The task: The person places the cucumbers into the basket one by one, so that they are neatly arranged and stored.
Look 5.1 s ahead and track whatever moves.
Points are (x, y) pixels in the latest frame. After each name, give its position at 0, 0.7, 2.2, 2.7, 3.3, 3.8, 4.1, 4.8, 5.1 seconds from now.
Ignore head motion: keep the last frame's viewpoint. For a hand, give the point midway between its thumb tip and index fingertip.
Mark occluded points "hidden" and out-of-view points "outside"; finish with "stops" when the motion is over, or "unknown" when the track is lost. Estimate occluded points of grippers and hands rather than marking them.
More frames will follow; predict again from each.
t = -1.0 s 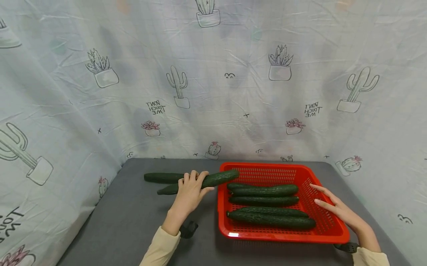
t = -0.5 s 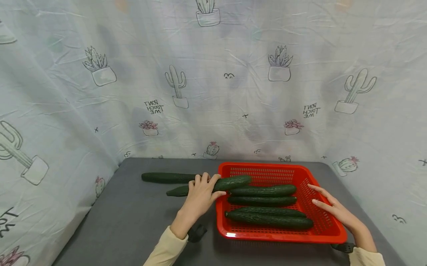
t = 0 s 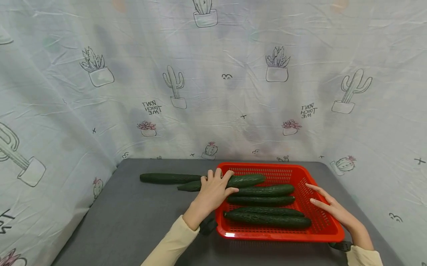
dark green cucumber: (222, 183) (250, 184) (264, 200) stops
left hand: (235, 184) (263, 185) (282, 200) (279, 202) (277, 203) (276, 198) (272, 193) (249, 178) (237, 174)

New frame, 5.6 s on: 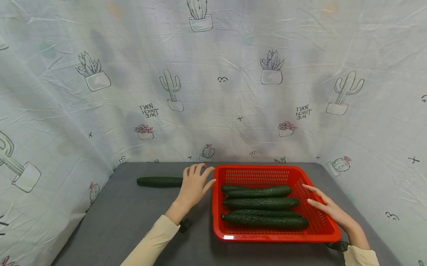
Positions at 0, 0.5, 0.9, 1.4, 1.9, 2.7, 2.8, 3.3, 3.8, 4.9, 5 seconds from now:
dark green cucumber: (170, 182) (170, 182) (170, 182) (170, 182) (170, 182) (171, 183) (172, 183) (175, 178) (181, 175) (222, 176) (227, 176)
left hand: (213, 176) (195, 177) (186, 177) (180, 181) (178, 181) (180, 180) (180, 179) (183, 173) (191, 170) (234, 173) (239, 174)

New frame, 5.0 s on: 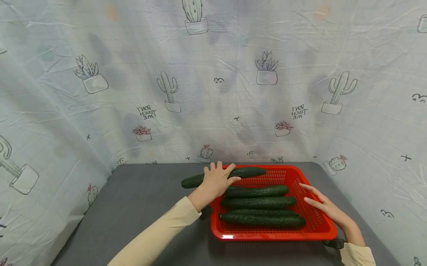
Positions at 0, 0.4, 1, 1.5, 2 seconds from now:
dark green cucumber: (223, 176) (241, 180) (260, 193) (262, 194) (260, 200)
left hand: (236, 174) (254, 180) (275, 193) (278, 194) (276, 201)

